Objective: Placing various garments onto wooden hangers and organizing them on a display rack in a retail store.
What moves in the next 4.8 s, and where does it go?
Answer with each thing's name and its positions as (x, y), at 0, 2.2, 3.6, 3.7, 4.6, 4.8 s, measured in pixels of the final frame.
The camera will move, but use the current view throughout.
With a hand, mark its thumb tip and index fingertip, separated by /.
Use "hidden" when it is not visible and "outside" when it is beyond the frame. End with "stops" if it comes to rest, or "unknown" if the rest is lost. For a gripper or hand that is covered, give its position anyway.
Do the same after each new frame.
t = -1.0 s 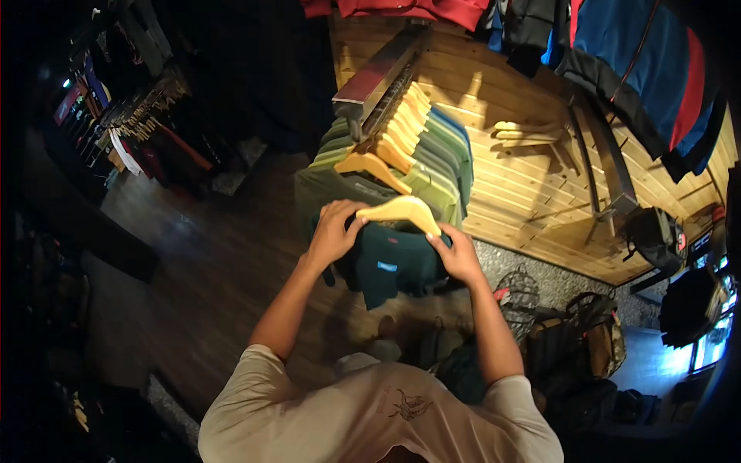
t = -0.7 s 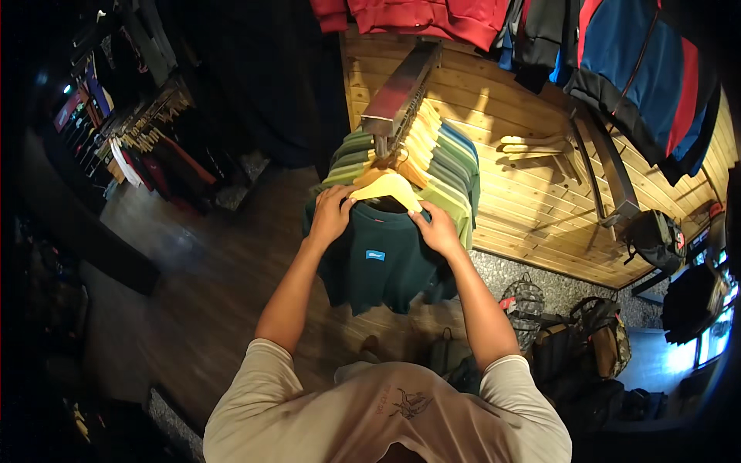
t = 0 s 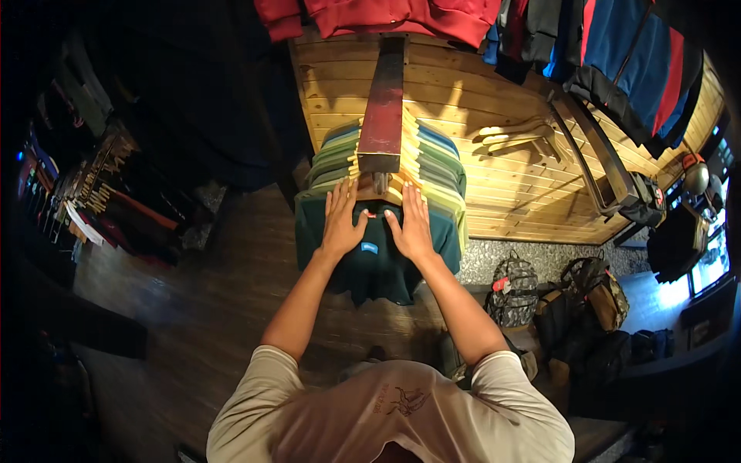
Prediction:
dark teal T-shirt with blue logo on a wooden hanger: (370, 250) (408, 265) stops
light wooden hanger with metal hook: hidden hidden (484, 393) (486, 395) (530, 421) (543, 411)
beige cloth: hidden hidden outside outside (528, 435) (509, 449)
left hand: (364, 212)/(354, 181) (538, 187)/(544, 181) (477, 378)/(470, 377) (475, 384)/(469, 382) (518, 407)/(518, 403) (530, 392)/(531, 389)
right hand: (388, 214)/(408, 186) (553, 234)/(569, 231) outside outside (524, 435)/(517, 444) (515, 456)/outside

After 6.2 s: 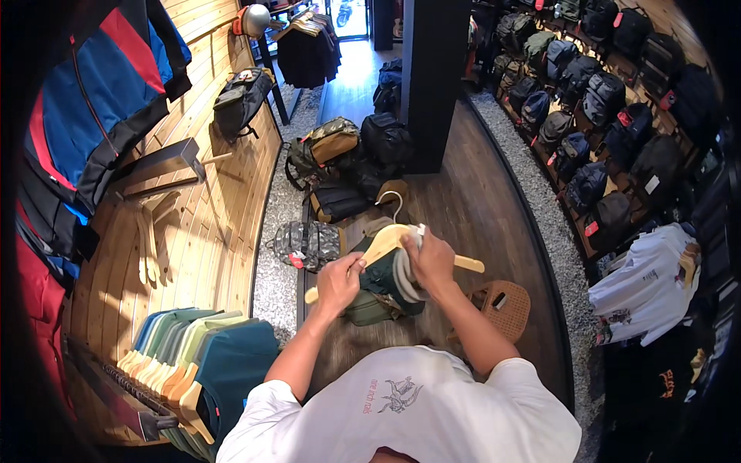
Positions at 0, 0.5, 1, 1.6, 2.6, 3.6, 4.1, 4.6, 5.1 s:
light wooden hanger with metal hook: (393, 235) (369, 220) (418, 207) (446, 207) (415, 228) (422, 191) (435, 226) (438, 219) (434, 215)
beige cloth: (408, 266) (464, 269) (509, 203) (452, 214) (412, 193) (398, 216) (439, 215) (479, 256) (477, 211)
left hand: (362, 262)/(363, 257) (338, 248)/(340, 246) (395, 237)/(392, 234) (422, 236)/(420, 230) (388, 248)/(387, 243) (415, 257)/(416, 246) (430, 232)/(423, 223) (427, 226)/(412, 236) (423, 231)/(414, 233)
right hand: (403, 240)/(421, 235) (459, 239)/(463, 236) (536, 193)/(522, 189) (455, 212)/(462, 191) (419, 173)/(416, 183) (420, 213)/(422, 211) (437, 215)/(448, 204) (473, 234)/(480, 231) (489, 211)/(472, 199)

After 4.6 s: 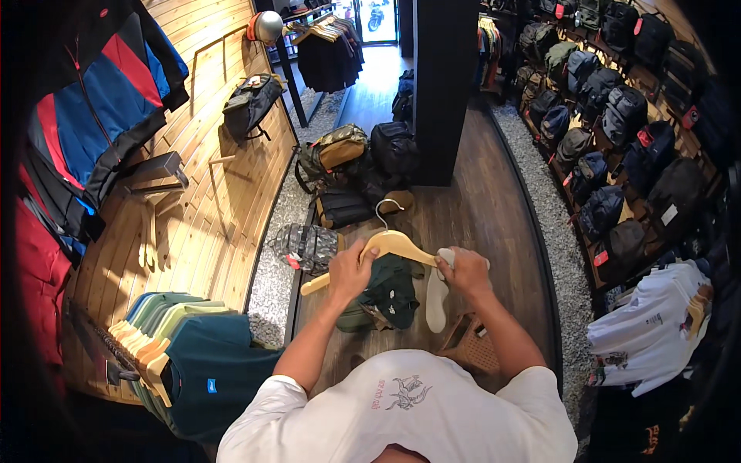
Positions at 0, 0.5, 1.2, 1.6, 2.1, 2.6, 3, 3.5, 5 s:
light wooden hanger with metal hook: (391, 241) (390, 236) (389, 248) (374, 249) (342, 242) (308, 219) (268, 211) (283, 205) (378, 242)
beige cloth: (442, 284) (430, 236) (427, 266) (427, 286) (434, 274) (319, 245) (294, 239) (316, 263) (404, 247)
left hand: (376, 247)/(363, 255) (375, 252)/(367, 252) (380, 253)/(367, 261) (360, 254)/(349, 263) (330, 255)/(329, 265) (297, 239)/(302, 236) (271, 233)/(278, 219) (284, 224)/(297, 216) (369, 249)/(367, 251)
right hand: (436, 260)/(449, 256) (442, 238)/(432, 222) (398, 252)/(410, 251) (408, 278)/(422, 266) (444, 225)/(431, 235) (309, 237)/(305, 237) (280, 245)/(285, 223) (302, 262)/(313, 231) (420, 262)/(424, 238)

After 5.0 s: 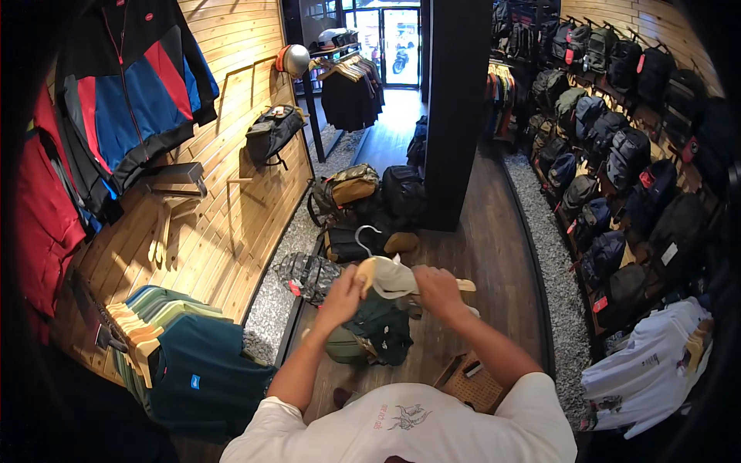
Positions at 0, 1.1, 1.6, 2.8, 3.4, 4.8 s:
light wooden hanger with metal hook: (370, 270) (317, 242) (298, 222) (302, 354) (305, 346) (335, 269)
beige cloth: (397, 279) (351, 271) (397, 262) (350, 368) (350, 390) (370, 289)
left hand: (361, 275)/(360, 277) (304, 255)/(308, 262) (289, 235)/(297, 242) (303, 362)/(307, 361) (306, 353)/(310, 351) (325, 275)/(327, 279)
right hand: (409, 293)/(414, 271) (371, 238)/(356, 237) (443, 238)/(426, 226) (368, 386)/(369, 388) (362, 394)/(366, 393) (351, 287)/(375, 282)

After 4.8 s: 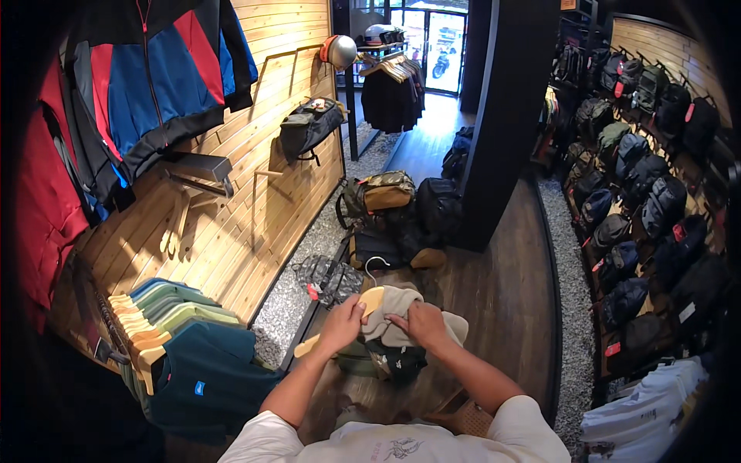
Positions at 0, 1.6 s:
light wooden hanger with metal hook: (372, 299) (382, 269)
beige cloth: (403, 318) (391, 299)
left hand: (361, 304)/(362, 307) (365, 270)/(364, 258)
right hand: (386, 319)/(412, 315) (402, 285)/(402, 270)

